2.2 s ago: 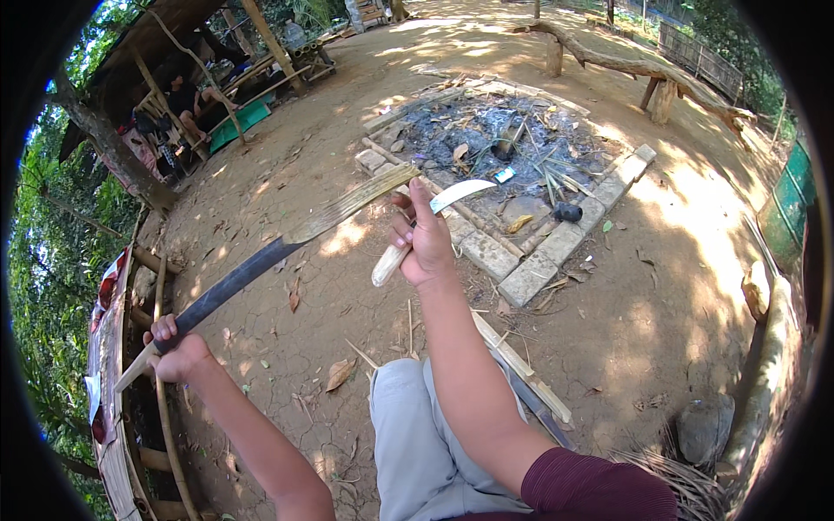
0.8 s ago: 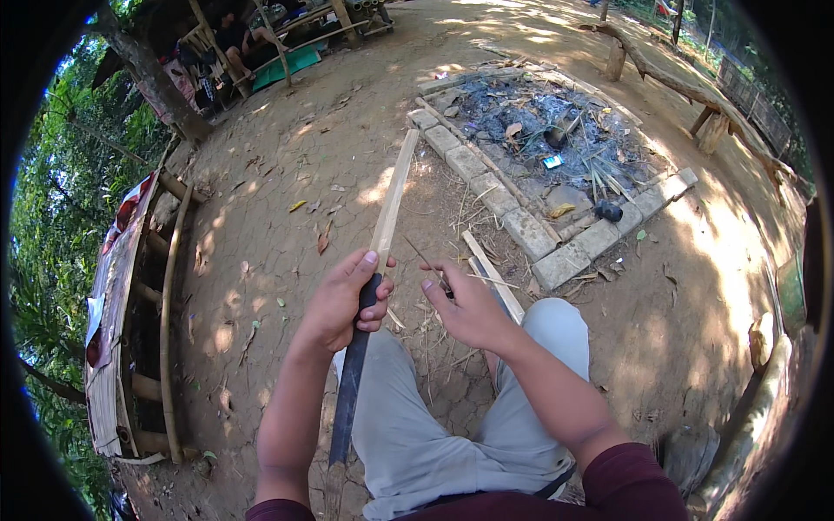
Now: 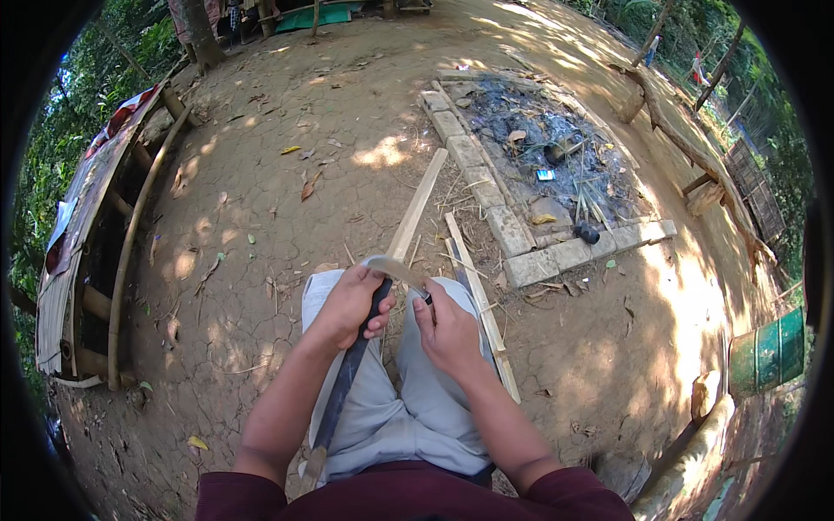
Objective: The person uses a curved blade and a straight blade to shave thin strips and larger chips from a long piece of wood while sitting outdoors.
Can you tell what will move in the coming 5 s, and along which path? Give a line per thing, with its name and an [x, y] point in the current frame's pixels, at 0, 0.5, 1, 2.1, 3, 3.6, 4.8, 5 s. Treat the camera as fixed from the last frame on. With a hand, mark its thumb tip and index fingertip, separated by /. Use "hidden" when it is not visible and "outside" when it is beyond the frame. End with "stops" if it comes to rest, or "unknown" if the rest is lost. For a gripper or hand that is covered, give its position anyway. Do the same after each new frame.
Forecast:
long bamboo strip with dark skin: [377, 302] [394, 345] [387, 342] [374, 344] [371, 335] [369, 339] [355, 357] [369, 352]
curved knife with pale handle: [420, 288] [440, 277] [468, 267] [412, 306] [409, 294] [412, 302] [468, 222] [412, 314]
left hand: [381, 264]/[393, 280] [387, 321]/[399, 342] [382, 317]/[397, 344] [372, 327]/[390, 344] [371, 316]/[385, 334] [369, 316]/[384, 334] [359, 328]/[372, 346] [370, 320]/[382, 337]
right hand: [419, 304]/[426, 289] [433, 285]/[451, 293] [462, 257]/[471, 274] [407, 312]/[435, 315] [402, 301]/[428, 295] [407, 312]/[428, 317] [475, 231]/[491, 248] [416, 311]/[438, 314]

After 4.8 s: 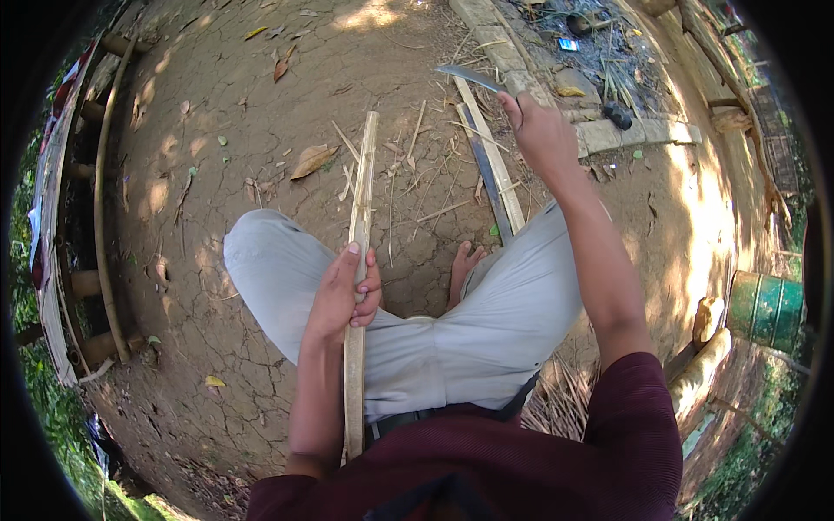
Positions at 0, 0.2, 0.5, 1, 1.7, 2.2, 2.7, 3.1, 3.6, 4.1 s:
long bamboo strip with dark skin: [357, 280] [375, 271] [408, 277] [399, 273] [372, 274] [396, 268] [400, 272] stops
curved knife with pale handle: [495, 87] [426, 210] [445, 160] [450, 146] [436, 189] [437, 200] [455, 158] [437, 199] [451, 152] [453, 160]
left hand: [358, 241]/[377, 262] [371, 227]/[390, 248] [410, 246]/[425, 268] [405, 241]/[419, 262] [373, 225]/[393, 236] [404, 238]/[417, 254] [406, 252]/[414, 266] stops
right hand: [507, 99]/[524, 122] [432, 207]/[460, 208] [446, 172]/[472, 177] [445, 154]/[471, 149] [441, 195]/[456, 206] [433, 207]/[456, 210] [452, 166]/[472, 173] [439, 200]/[461, 204] [453, 158]/[471, 168] [449, 165]/[470, 172]

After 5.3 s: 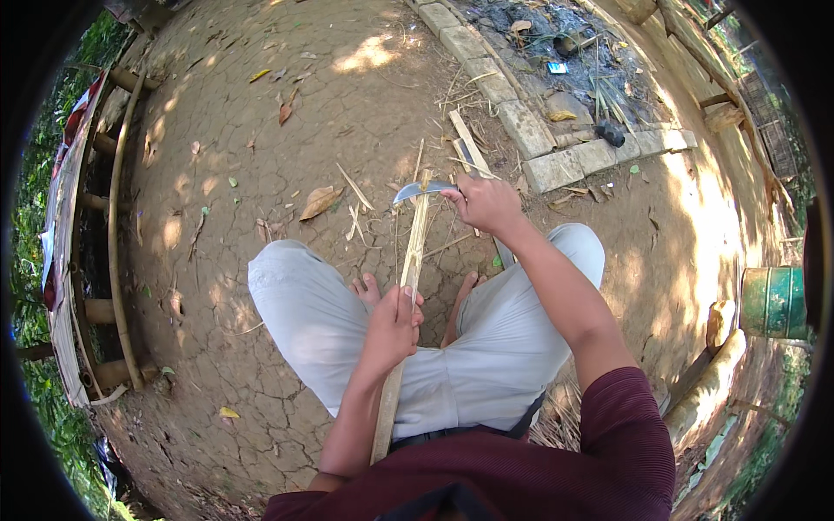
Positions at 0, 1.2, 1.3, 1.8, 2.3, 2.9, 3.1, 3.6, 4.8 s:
long bamboo strip with dark skin: [404, 310] [408, 305] [403, 305] [397, 282] [397, 290] [396, 291] [393, 296] [394, 296] [75, 228]
curved knife with pale handle: [447, 189] [457, 199] [454, 194] [439, 216] [446, 189] [435, 206] [428, 211] [501, 158] [361, 315]
left hand: [405, 290]/[417, 306] [408, 285]/[422, 304] [406, 283]/[419, 303] [393, 287]/[402, 293] [398, 280]/[407, 298] [391, 283]/[403, 299] [390, 285]/[403, 301] [388, 294]/[401, 312] unknown
right hand: [441, 195]/[464, 196] [452, 207]/[471, 216] [454, 199]/[474, 209] [438, 211]/[453, 213] [445, 196]/[462, 194] [433, 205]/[447, 216] [430, 210]/[446, 218] [495, 160]/[505, 175] [326, 348]/[351, 327]

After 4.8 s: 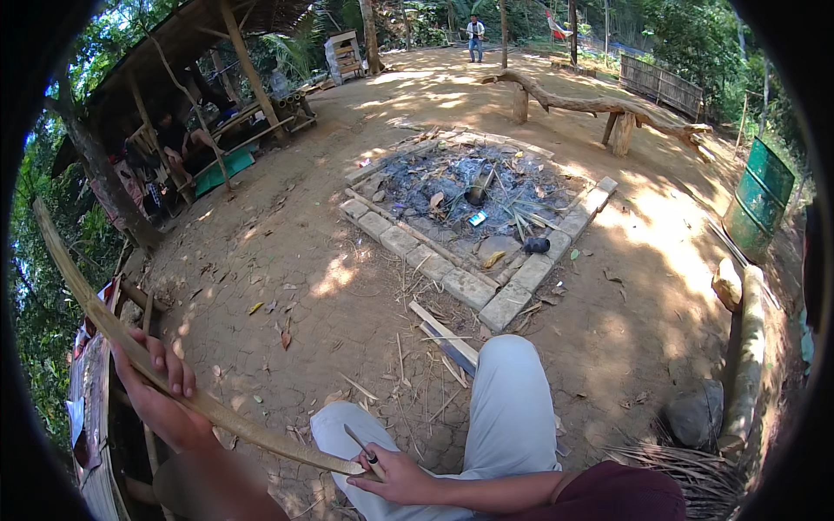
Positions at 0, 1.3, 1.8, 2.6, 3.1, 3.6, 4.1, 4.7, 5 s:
long bamboo strip with dark skin: [182, 393] [367, 353] [230, 297] [273, 329] [340, 415] [361, 413] [375, 381] [360, 384] [355, 392]
curved knife with pale handle: [369, 456] [415, 270] [374, 351] [397, 311] [387, 338] [386, 322] [391, 319] [377, 348] [370, 353]
left hand: [111, 352]/[134, 337] [322, 463]/[324, 471] [313, 357]/[326, 358] [287, 407]/[280, 401] [358, 423]/[351, 421] [371, 413]/[380, 419] [365, 358]/[385, 366] [352, 360]/[362, 360] [349, 362]/[358, 362]
right hand: [351, 481]/[365, 466] [416, 281]/[419, 274] [360, 370]/[378, 372] [388, 324]/[399, 325] [388, 346]/[395, 339] [380, 323]/[390, 316] [380, 325]/[395, 331] [366, 355]/[392, 352] [359, 364]/[386, 357]

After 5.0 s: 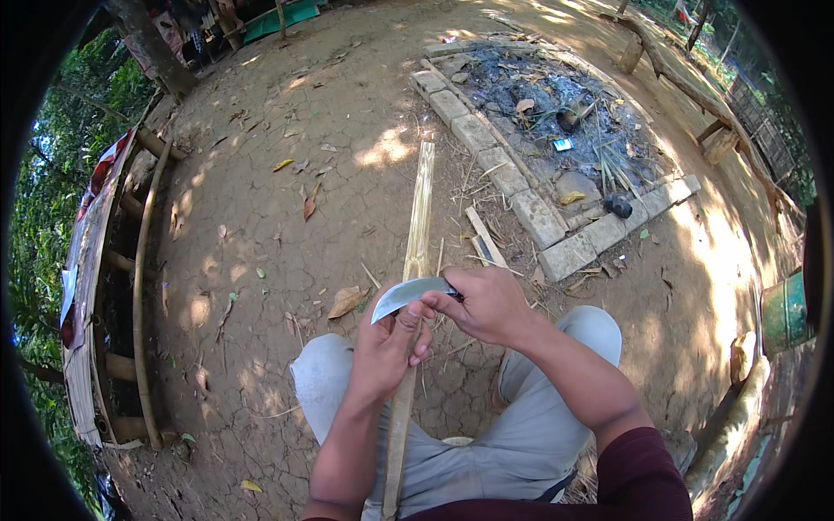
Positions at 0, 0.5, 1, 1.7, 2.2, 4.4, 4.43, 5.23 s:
long bamboo strip with dark skin: [409, 341] [416, 321] [413, 330] [409, 329] [424, 359] [402, 354] [403, 356] [411, 361]
curved knife with pale handle: [443, 287] [451, 277] [443, 269] [433, 302] [457, 200] [446, 239] [447, 240] [460, 217]
left hand: [416, 299]/[424, 294] [420, 296]/[432, 299] [418, 304]/[430, 309] [407, 306]/[422, 322] [426, 330]/[440, 340] [410, 331]/[416, 337] [409, 331]/[416, 337] [418, 340]/[428, 351]
right hand: [426, 300]/[461, 296] [430, 289]/[465, 291] [420, 283]/[456, 281] [414, 305]/[449, 308] [452, 211]/[481, 241] [429, 248]/[464, 247] [429, 247]/[464, 246] [441, 225]/[475, 230]

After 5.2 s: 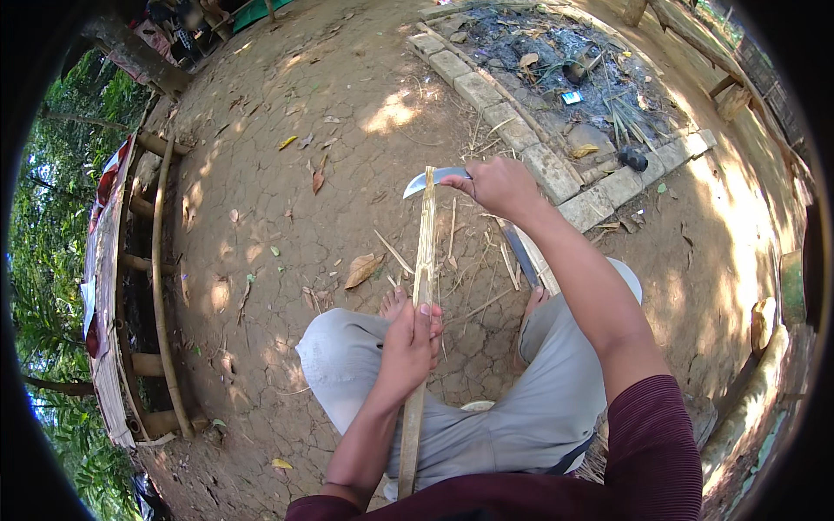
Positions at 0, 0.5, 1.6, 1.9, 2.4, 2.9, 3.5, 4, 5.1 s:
long bamboo strip with dark skin: [421, 328] [418, 321] [423, 328] [426, 331] [428, 333] [422, 333] [417, 289] [412, 300] [429, 279]
curved knife with pale handle: [463, 175] [460, 185] [467, 156] [468, 155] [476, 146] [474, 168] [645, 464] [638, 491] [459, 239]
left hand: [427, 306]/[438, 316] [419, 299]/[436, 310] [418, 312]/[444, 314] [428, 314]/[438, 309] [426, 309]/[447, 313] [419, 299]/[442, 311] [418, 229]/[437, 240] [410, 246]/[428, 271] [423, 255]/[445, 269]
right hand: [442, 185]/[480, 188] [449, 190]/[488, 209] [435, 169]/[443, 172] [436, 177]/[440, 174] [439, 170]/[444, 163] [437, 174]/[444, 171] unknown

